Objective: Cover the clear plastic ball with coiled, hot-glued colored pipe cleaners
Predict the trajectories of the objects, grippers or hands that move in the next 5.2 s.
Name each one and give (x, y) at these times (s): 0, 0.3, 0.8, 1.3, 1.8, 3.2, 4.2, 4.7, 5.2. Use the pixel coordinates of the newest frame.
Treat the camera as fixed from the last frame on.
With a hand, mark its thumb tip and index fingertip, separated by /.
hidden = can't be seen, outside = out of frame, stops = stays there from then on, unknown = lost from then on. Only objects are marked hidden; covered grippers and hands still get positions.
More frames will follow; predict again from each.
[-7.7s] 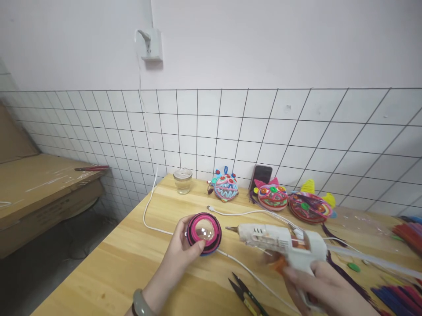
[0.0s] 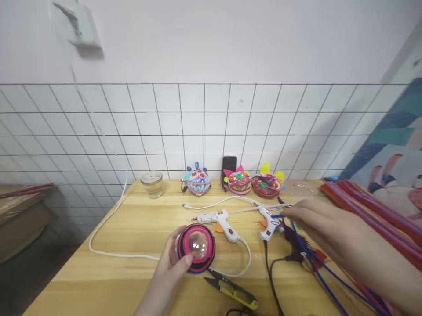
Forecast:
clear plastic ball wrapped in pipe cleaners: (196, 248) (197, 249) (199, 250) (199, 250) (201, 250) (202, 256) (206, 267) (206, 270) (205, 265)
blue pipe cleaner: hidden (216, 260) (214, 264) (214, 263) (213, 262) (220, 264) (222, 271) (223, 275) (221, 275)
left hand: (191, 248)/(186, 229) (196, 252)/(191, 234) (198, 253)/(194, 232) (198, 252)/(195, 234) (203, 259)/(199, 231) (206, 266)/(200, 236) (208, 278)/(199, 240) (210, 281)/(206, 249) (219, 285)/(213, 247)

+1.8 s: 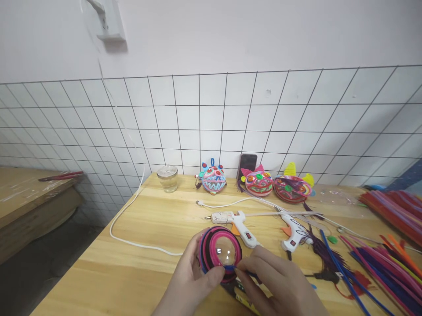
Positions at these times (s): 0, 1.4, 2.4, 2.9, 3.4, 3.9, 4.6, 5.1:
clear plastic ball wrapped in pipe cleaners: (220, 253) (219, 259) (224, 272) (224, 275) (225, 270) (222, 271) (221, 270) (220, 263)
blue pipe cleaner: (233, 269) (241, 272) (242, 279) (243, 284) (242, 284) (239, 281) (237, 278) (235, 277)
left hand: (222, 264)/(217, 232) (224, 271)/(217, 237) (226, 284)/(215, 240) (229, 289)/(224, 252) (242, 297)/(233, 251) (230, 291)/(220, 246) (225, 281)/(213, 239) (234, 279)/(225, 245)
right hand: (242, 270)/(235, 274) (248, 268)/(239, 273) (247, 271)/(242, 279) (249, 278)/(248, 287) (250, 279)/(249, 285) (243, 279)/(244, 284) (242, 276)/(239, 289) (241, 272)/(239, 287)

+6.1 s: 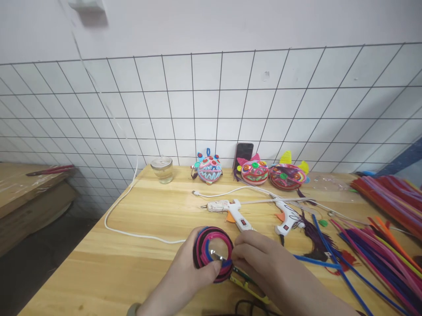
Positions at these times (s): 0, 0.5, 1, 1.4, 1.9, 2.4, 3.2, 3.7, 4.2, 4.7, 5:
clear plastic ball wrapped in pipe cleaners: (213, 253) (212, 249) (213, 247) (211, 248) (215, 249) (206, 241) (222, 255) (221, 253) (221, 254) (207, 240) (208, 243)
blue pipe cleaner: (230, 262) (230, 263) (229, 263) (227, 265) (251, 261) (243, 252) (252, 273) (252, 274) (251, 274) (256, 260) (255, 267)
left hand: (220, 261)/(216, 233) (217, 257)/(213, 227) (221, 262)/(214, 224) (226, 284)/(214, 224) (228, 271)/(216, 234) (218, 255)/(203, 219) (225, 273)/(210, 227) (226, 265)/(209, 225) (226, 265)/(210, 227) (218, 255)/(201, 217) (222, 265)/(204, 217)

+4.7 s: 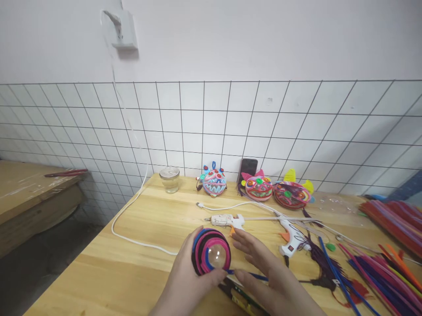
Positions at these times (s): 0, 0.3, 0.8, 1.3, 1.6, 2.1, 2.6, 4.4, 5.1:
clear plastic ball wrapped in pipe cleaners: (211, 253) (213, 255) (207, 249) (200, 246) (205, 248) (209, 252) (215, 255) (201, 241) (179, 240)
blue pipe cleaner: (260, 277) (259, 283) (259, 277) (243, 277) (259, 269) (247, 286) (249, 288) (226, 288) (184, 287)
left hand: (222, 268)/(206, 228) (226, 277)/(209, 229) (213, 257)/(208, 229) (189, 232)/(206, 234) (197, 232)/(211, 237) (203, 244)/(211, 236) (196, 243)/(213, 231) (201, 258)/(193, 219) (165, 261)/(180, 220)
right hand: (238, 265)/(235, 233) (243, 246)/(245, 257) (250, 254)/(245, 244) (246, 261)/(239, 254) (235, 269)/(230, 240) (234, 289)/(226, 280) (235, 285)/(226, 287) (239, 285)/(234, 300) (239, 234)/(238, 241)

